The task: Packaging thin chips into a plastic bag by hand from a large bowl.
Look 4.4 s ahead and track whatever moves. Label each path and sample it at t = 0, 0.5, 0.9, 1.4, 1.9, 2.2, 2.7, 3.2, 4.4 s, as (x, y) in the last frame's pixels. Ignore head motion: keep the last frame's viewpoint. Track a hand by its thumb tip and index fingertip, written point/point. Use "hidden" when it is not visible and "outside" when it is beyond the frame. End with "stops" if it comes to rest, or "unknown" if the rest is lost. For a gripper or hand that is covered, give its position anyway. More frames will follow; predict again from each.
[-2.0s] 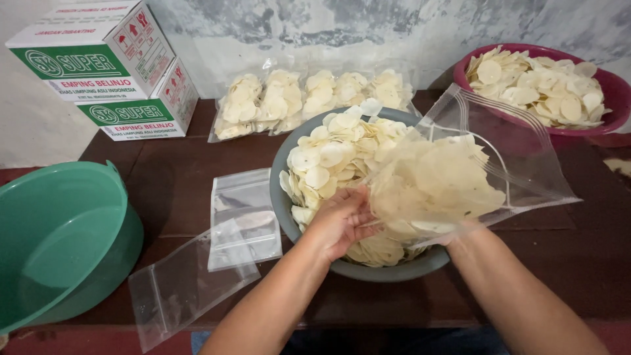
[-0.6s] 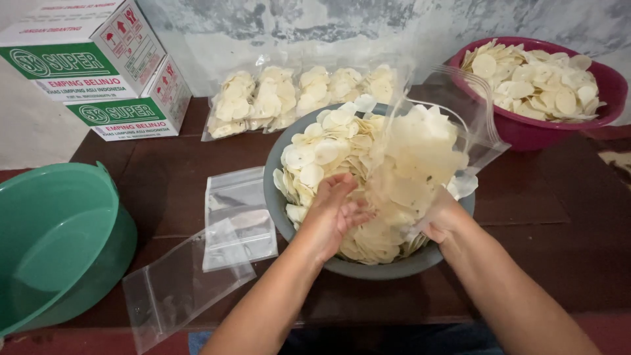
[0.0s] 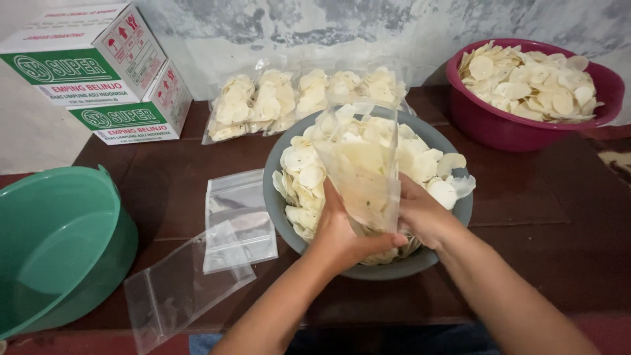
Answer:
clear zip bag filled with chips: (363, 173) (371, 167) (361, 164) (365, 167) (355, 171) (346, 170) (345, 160) (351, 173) (343, 185)
left hand: (414, 242)/(341, 164) (378, 215)/(315, 154) (375, 216)/(313, 155) (376, 221)/(320, 158) (373, 222)/(314, 161) (368, 219)/(307, 161) (341, 189)/(299, 157) (350, 151)/(337, 121) (343, 161)/(331, 139)
right hand: (418, 170)/(416, 153) (481, 171)/(465, 146) (392, 195)/(376, 161) (385, 195)/(378, 143) (368, 200)/(365, 158) (355, 200)/(358, 161) (382, 149)/(382, 124) (377, 147)/(378, 140) (336, 156)/(346, 153)

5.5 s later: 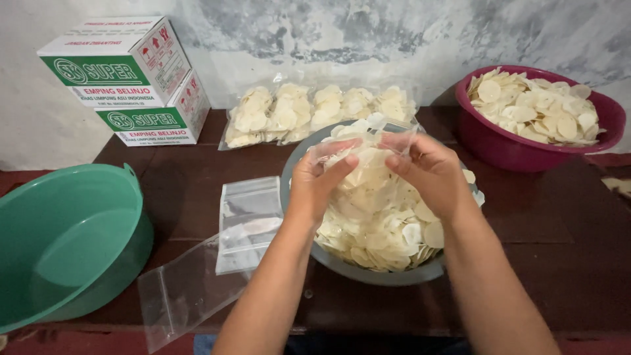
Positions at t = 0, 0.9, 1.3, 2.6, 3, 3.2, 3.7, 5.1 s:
clear zip bag filled with chips: (367, 185) (372, 189) (373, 191) (374, 194) (374, 197) (374, 198) (372, 195) (367, 199)
left hand: (359, 158)/(350, 142) (368, 185)/(363, 139) (378, 190)/(369, 143) (379, 190)/(370, 145) (378, 188)/(367, 141) (376, 185)/(366, 138) (376, 183)/(365, 138) (362, 161)/(364, 166)
right hand: (385, 158)/(386, 140) (392, 160)/(388, 153) (394, 178)/(423, 179) (376, 172)/(416, 188) (368, 171)/(390, 182) (366, 170)/(385, 165) (387, 157)/(377, 161) (386, 176)/(379, 173)

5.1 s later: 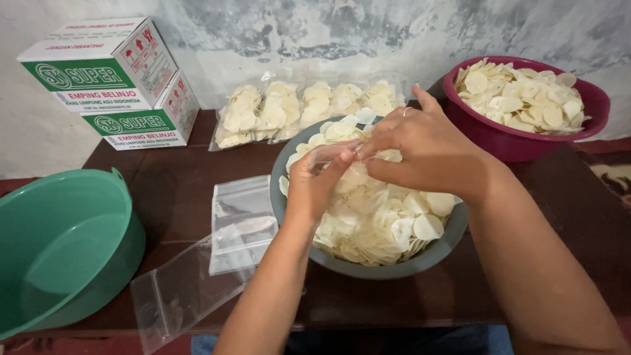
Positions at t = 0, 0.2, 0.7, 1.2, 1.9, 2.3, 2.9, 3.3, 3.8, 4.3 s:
clear zip bag filled with chips: (357, 192) (357, 192) (360, 192) (362, 193) (364, 200) (365, 203) (365, 203) (366, 198) (364, 185) (368, 177)
left hand: (350, 154)/(353, 159) (347, 153)/(348, 156) (349, 155)/(349, 153) (364, 172)/(354, 133) (369, 185)/(364, 138) (367, 179)/(364, 142) (364, 179)/(361, 144) (364, 179)/(359, 143) (360, 158)/(350, 141) (365, 149)/(356, 143)
right hand: (375, 168)/(368, 166) (373, 172)/(362, 158) (367, 157)/(368, 158) (370, 163)/(375, 162) (371, 174)/(360, 179) (361, 177)/(362, 178) (356, 183)/(349, 174) (358, 183)/(354, 175) (389, 161)/(385, 141) (384, 147)/(384, 136)

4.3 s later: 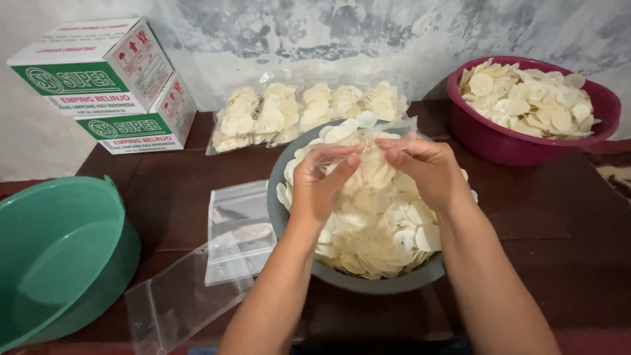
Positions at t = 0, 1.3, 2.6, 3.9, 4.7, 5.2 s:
clear zip bag filled with chips: (367, 185) (384, 185) (380, 188) (385, 185) (362, 180) (362, 161)
left hand: (364, 157)/(354, 150) (371, 156)/(366, 152) (364, 155)/(358, 148) (373, 171)/(362, 142) (353, 178)/(331, 147) (364, 192)/(348, 163)
right hand: (384, 154)/(383, 142) (401, 148)/(399, 155) (390, 157)/(393, 151) (417, 141)/(406, 145) (397, 143)/(388, 144) (395, 143)/(386, 134)

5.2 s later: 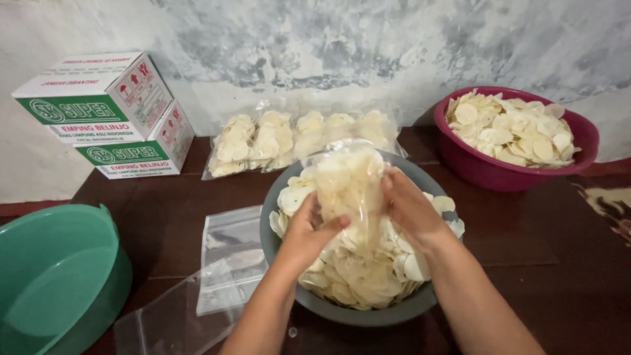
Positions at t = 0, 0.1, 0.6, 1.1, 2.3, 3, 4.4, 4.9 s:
clear zip bag filled with chips: (350, 192) (339, 188) (324, 174) (315, 109) (304, 123) stops
empty clear zip bag: (177, 318) (177, 318) (177, 318) (177, 318) (177, 318) (177, 318) (184, 341) (118, 279)
left hand: (352, 223)/(337, 194) (340, 211)/(327, 188) (267, 185)/(282, 177) (286, 203)/(287, 184) (292, 197)/(302, 189) (297, 199)/(304, 192) (227, 287)/(221, 266) (197, 222)/(190, 196)
right hand: (381, 175)/(373, 165) (369, 197)/(371, 180) (351, 206)/(351, 180) (324, 114)/(334, 120) (298, 120)/(320, 116) (360, 233)/(353, 213) (354, 265)/(347, 250) (354, 259)/(345, 247)

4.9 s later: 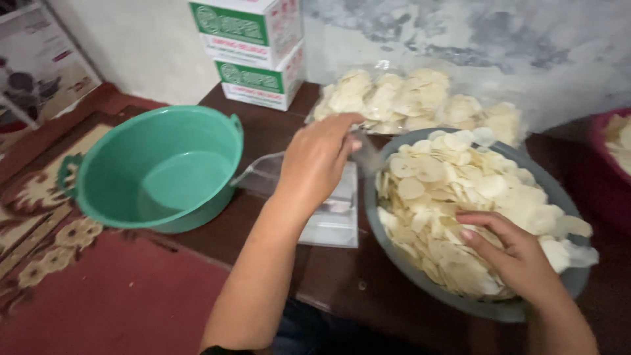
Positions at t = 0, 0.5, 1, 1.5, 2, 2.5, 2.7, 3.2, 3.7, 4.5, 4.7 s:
empty clear zip bag: (301, 166) outside (586, 197) (525, 207) (512, 215) (506, 210) (511, 207) (531, 175) (521, 181) (509, 185) (503, 178)
left hand: (353, 145)/(357, 119) (551, 191)/(571, 189) (475, 189)/(527, 185) (486, 144)/(467, 118) (477, 167)/(473, 133) (485, 174)/(485, 136) (482, 164)/(477, 136) (444, 132)/(440, 124) (455, 160)/(439, 121) (514, 157)/(535, 141) (519, 164)/(509, 135)
right hand: (467, 238)/(458, 225) (605, 207)/(501, 204) (584, 213)/(568, 180) (538, 210)/(521, 186) (565, 172)/(549, 168) (555, 187)/(542, 183) (573, 183)/(561, 180) (609, 187)/(607, 179) (586, 190)/(595, 175) (587, 194)/(583, 183) (582, 195)/(576, 182)

